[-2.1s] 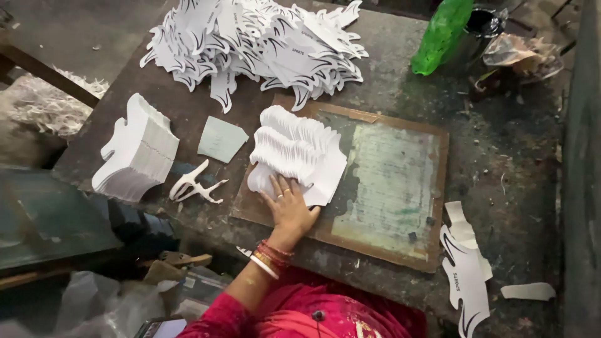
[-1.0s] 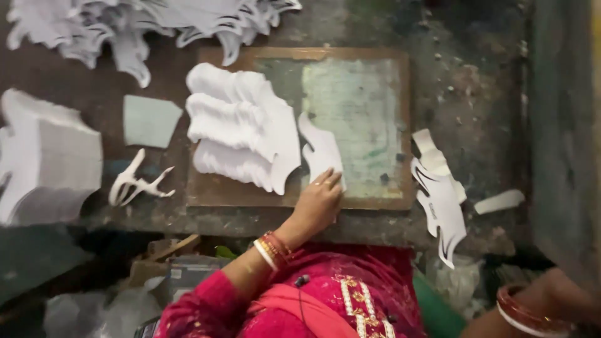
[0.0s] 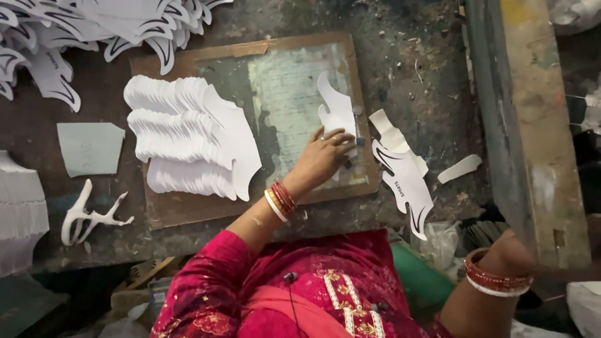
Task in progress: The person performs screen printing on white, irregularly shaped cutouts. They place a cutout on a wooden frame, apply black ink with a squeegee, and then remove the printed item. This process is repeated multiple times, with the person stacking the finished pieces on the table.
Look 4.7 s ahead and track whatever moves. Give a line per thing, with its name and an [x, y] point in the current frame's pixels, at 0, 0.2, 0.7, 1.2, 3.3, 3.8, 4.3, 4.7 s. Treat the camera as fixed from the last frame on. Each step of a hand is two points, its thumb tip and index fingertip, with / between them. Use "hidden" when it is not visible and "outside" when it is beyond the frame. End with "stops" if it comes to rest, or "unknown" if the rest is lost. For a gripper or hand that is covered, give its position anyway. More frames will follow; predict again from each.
wooden screen printing frame: [521, 122] [522, 114] [406, 102] [383, 100] hidden hidden [503, 132] [493, 122]
small squeegee: hidden hidden [388, 180] [336, 161] hidden hidden hidden hidden
white shaped cutout: hidden hidden hidden hidden [312, 132] [278, 99] [337, 113] [336, 116]
white shaped cutout: hidden hidden hidden hidden hidden [250, 99] [258, 107] [258, 107]
left hand: [346, 159]/[355, 149] [344, 158]/[355, 147] [327, 211]/[334, 209] [310, 220]/[292, 220] [322, 179]/[329, 165] [300, 132]/[301, 132] [346, 160]/[353, 144] [346, 159]/[354, 146]
right hand: [544, 202]/[593, 218] [568, 211]/[586, 222] [407, 196]/[407, 183] [336, 164]/[331, 152] unknown

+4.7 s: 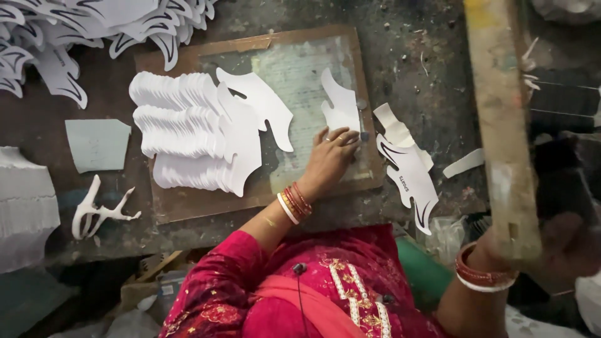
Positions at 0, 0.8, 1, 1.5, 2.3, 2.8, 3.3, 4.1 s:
wooden screen printing frame: [502, 117] [389, 96] [385, 93] [433, 95] [480, 109] [479, 109] [394, 97] [384, 94]
small squeegee: hidden [326, 95] [340, 174] hidden hidden hidden [371, 176] [341, 195]
white shaped cutout: [263, 103] [263, 103] [263, 103] [263, 103] [317, 82] [333, 108] hidden hidden
left hand: [351, 155]/[360, 141] [314, 221]/[295, 213] [312, 219]/[294, 212] [320, 136]/[313, 138] [332, 123]/[337, 112] [343, 151]/[351, 141] [322, 208]/[329, 204] [314, 222]/[295, 212]
right hand: [570, 218]/[579, 223] [324, 110]/[315, 100] [340, 184]/[330, 175] [452, 213]/[495, 208] [519, 205]/[551, 217] [536, 203]/[573, 212] [378, 194]/[373, 180] [348, 215]/[334, 198]

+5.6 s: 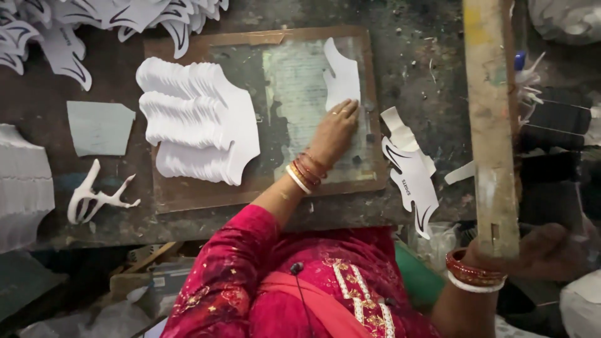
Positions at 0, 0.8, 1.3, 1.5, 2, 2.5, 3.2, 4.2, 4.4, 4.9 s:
wooden screen printing frame: [491, 117] [429, 107] [403, 97] [405, 101] [403, 101] [456, 108] [486, 115] [485, 116] [455, 107] [407, 95]
small squeegee: hidden [419, 190] [345, 140] [343, 73] [356, 188] [516, 219] hidden [564, 203] [507, 201] [346, 88]
white shaped cutout: [342, 83] hidden hidden hidden hidden [352, 123] hidden hidden hidden hidden
white shaped cutout: hidden hidden hidden hidden hidden [246, 128] [257, 139] [351, 113] [353, 118] hidden
left hand: [348, 127]/[359, 109] [341, 197]/[348, 196] [321, 214]/[301, 207] [323, 219]/[302, 210] [321, 217]/[303, 206] [322, 140]/[315, 130] [275, 182]/[276, 164] [359, 158]/[367, 148] [365, 196]/[372, 185] [319, 216]/[303, 209]
right hand: [532, 233]/[568, 234] [420, 201]/[424, 192] [345, 144]/[344, 133] [339, 75]/[338, 66] [366, 204]/[349, 188] [498, 208]/[516, 201] [517, 208]/[540, 197] [548, 209]/[562, 195] [489, 199]/[498, 188] [348, 103]/[338, 92]

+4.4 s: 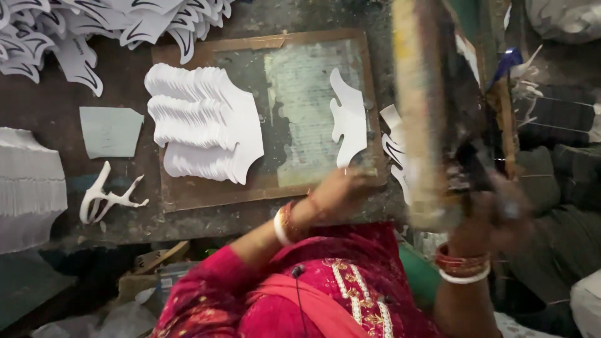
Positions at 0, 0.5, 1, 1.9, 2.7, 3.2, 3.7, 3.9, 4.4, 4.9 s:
wooden screen printing frame: [449, 103] [402, 93] [399, 99] hidden [510, 125] [453, 106] [401, 94] [400, 93] [421, 95] [488, 103]
small squeegee: [502, 195] [342, 87] [355, 194] hidden hidden [514, 201] [338, 88] [343, 113] [421, 207] hidden
white shaped cutout: hidden hidden hidden [244, 126] [350, 113] [345, 121] [345, 121] [345, 121] [345, 121] [335, 95]
left hand: [363, 195]/[370, 184] [318, 216]/[302, 209] [322, 221]/[308, 211] [231, 86]/[219, 71] [354, 164]/[364, 149] [362, 197]/[370, 188] [316, 218]/[301, 210] [314, 218]/[300, 210] [349, 235]/[348, 214] [306, 83]/[306, 79]
right hand: [485, 194]/[494, 183] [344, 103]/[333, 92] [363, 211]/[351, 195] unknown

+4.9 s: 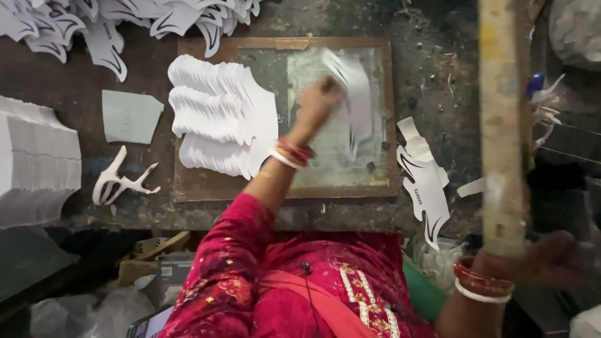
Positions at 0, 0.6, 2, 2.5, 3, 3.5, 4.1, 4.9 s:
wooden screen printing frame: [507, 117] [518, 128] [416, 105] [419, 106] [421, 110] [478, 121] [504, 129] [500, 129]
small squeegee: hidden hidden [375, 180] [359, 92] [407, 184] [545, 225] hidden hidden
white shaped cutout: hidden [345, 115] hidden hidden hidden [366, 128] hidden hidden
white shaped cutout: hidden hidden hidden hidden hidden hidden [327, 148] [362, 113]
left hand: [327, 85]/[326, 81] [344, 165]/[357, 150] [330, 213]/[311, 207] [329, 217]/[313, 205] [339, 221]/[324, 210] [352, 111]/[347, 105] [318, 187]/[324, 168] [364, 163]/[377, 148]
right hand: [561, 234]/[582, 231] [566, 238]/[585, 237] [378, 180]/[378, 173] [359, 99]/[353, 89] [403, 196]/[402, 182] [527, 231]/[545, 220] [526, 227]/[576, 244] [551, 227]/[568, 233]

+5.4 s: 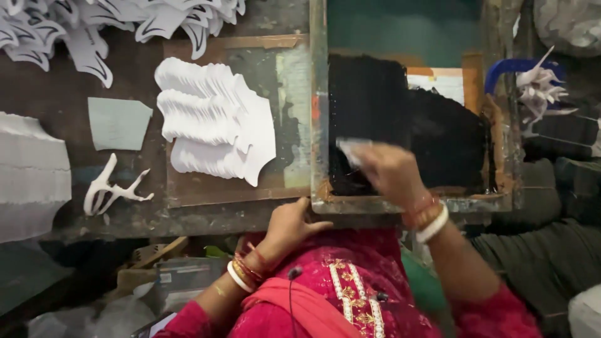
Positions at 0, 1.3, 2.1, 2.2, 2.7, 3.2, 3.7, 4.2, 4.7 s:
wooden screen printing frame: [413, 96] [504, 116] [538, 125] [539, 131] [536, 128] [547, 138] [474, 119] [414, 98] [417, 104]
small squeegee: [353, 151] hidden hidden hidden hidden hidden [542, 222] [353, 90] [372, 197]
white shaped cutout: hidden hidden [279, 141] [274, 134] [332, 131] [362, 111] [360, 119] hidden hidden
left hand: [327, 218]/[313, 206] [340, 104]/[336, 95] [340, 144]/[346, 126] [326, 152]/[320, 128] [338, 171]/[346, 157] [360, 156]/[374, 145] [363, 200]/[373, 192] [325, 217]/[309, 207] [335, 229]/[321, 216]
right hand: [361, 159]/[355, 147] [548, 230]/[575, 225] [555, 228]/[598, 244] [554, 230]/[597, 249] [555, 229]/[600, 256] [552, 223]/[590, 232] [522, 214]/[538, 207] [351, 105]/[345, 95] [380, 214]/[373, 200]

